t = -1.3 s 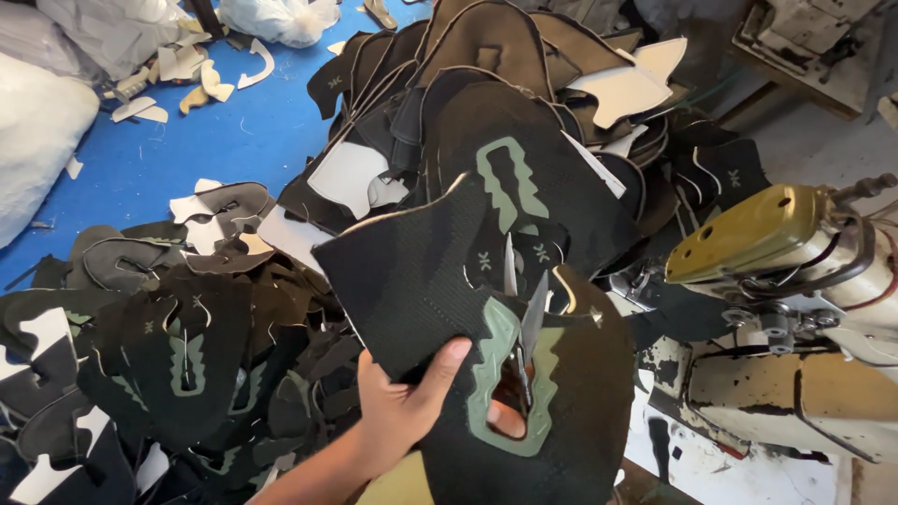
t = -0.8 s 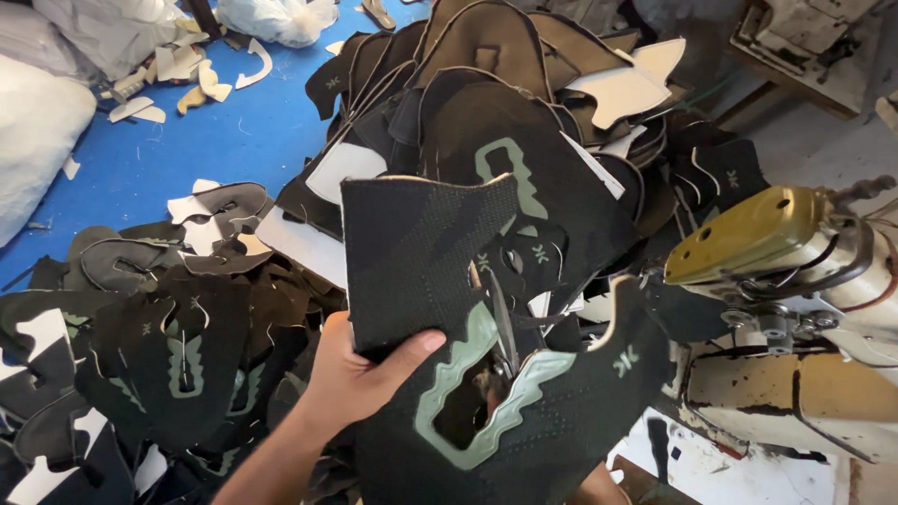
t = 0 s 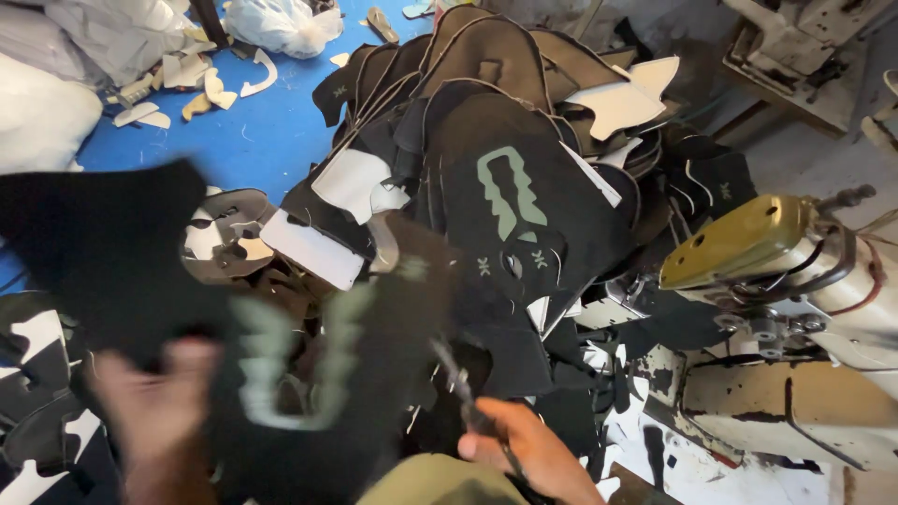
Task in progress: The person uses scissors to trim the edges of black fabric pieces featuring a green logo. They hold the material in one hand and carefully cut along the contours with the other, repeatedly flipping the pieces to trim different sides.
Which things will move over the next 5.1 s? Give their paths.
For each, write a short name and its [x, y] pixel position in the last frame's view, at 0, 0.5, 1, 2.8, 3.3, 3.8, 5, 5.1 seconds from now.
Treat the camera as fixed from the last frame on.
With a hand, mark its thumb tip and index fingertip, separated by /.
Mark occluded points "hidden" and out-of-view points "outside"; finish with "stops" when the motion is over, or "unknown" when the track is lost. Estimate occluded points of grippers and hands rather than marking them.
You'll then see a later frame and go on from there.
metal scissors with black handles: [466, 396] [499, 389] [510, 394] [497, 377] [493, 389] [490, 393] stops
black shoe upper with green trim: [281, 362] [202, 350] stops
black shoe upper with green trim: [511, 191] [511, 191] [535, 191] [446, 257] [460, 270] [453, 275] [471, 326] [478, 334]
left hand: [242, 347]/[215, 321] [319, 261]/[276, 240] [488, 234]/[433, 177] [436, 323]/[429, 293] [434, 338]/[433, 312] [411, 322]/[415, 307] [434, 357]/[440, 323] [440, 362]/[447, 321]
right hand: [481, 438]/[491, 432] [495, 436]/[496, 449] [504, 441]/[508, 450] [457, 454]/[446, 423] [488, 400]/[475, 398] [472, 445]/[484, 452] [471, 456]/[473, 444] [476, 464]/[463, 429]

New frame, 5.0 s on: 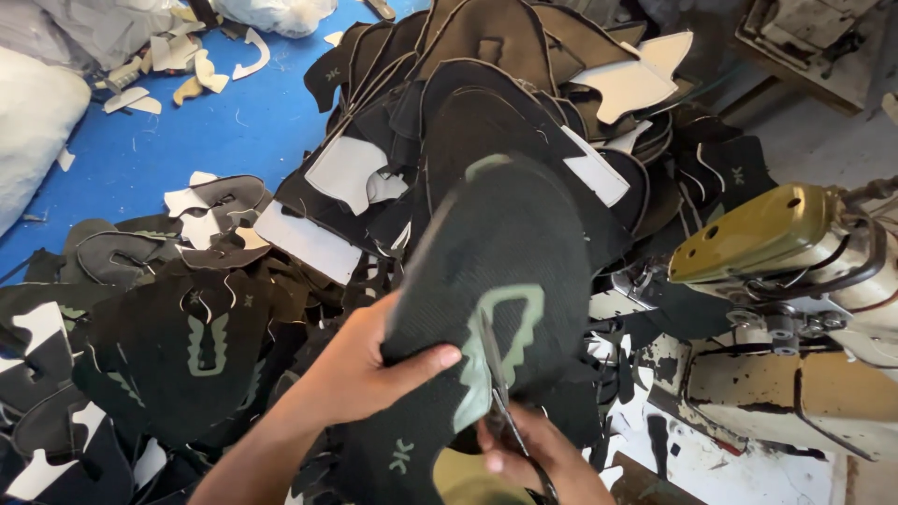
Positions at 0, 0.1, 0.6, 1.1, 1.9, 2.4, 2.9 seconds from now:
metal scissors with black handles: [500, 397] [504, 397] [513, 393] [503, 391] [507, 379] [500, 374] [500, 357]
left hand: [450, 357]/[455, 322] [456, 363]/[462, 320] [456, 349]/[457, 317] [453, 347]/[455, 305] [449, 337]/[447, 294] [450, 329]/[443, 290] [462, 331]/[457, 301]
right hand: [485, 455]/[487, 442] [491, 464]/[477, 426] [489, 443]/[484, 433] [487, 444]/[481, 429] [499, 442]/[487, 414] [500, 448]/[478, 374] [499, 426]/[475, 357]

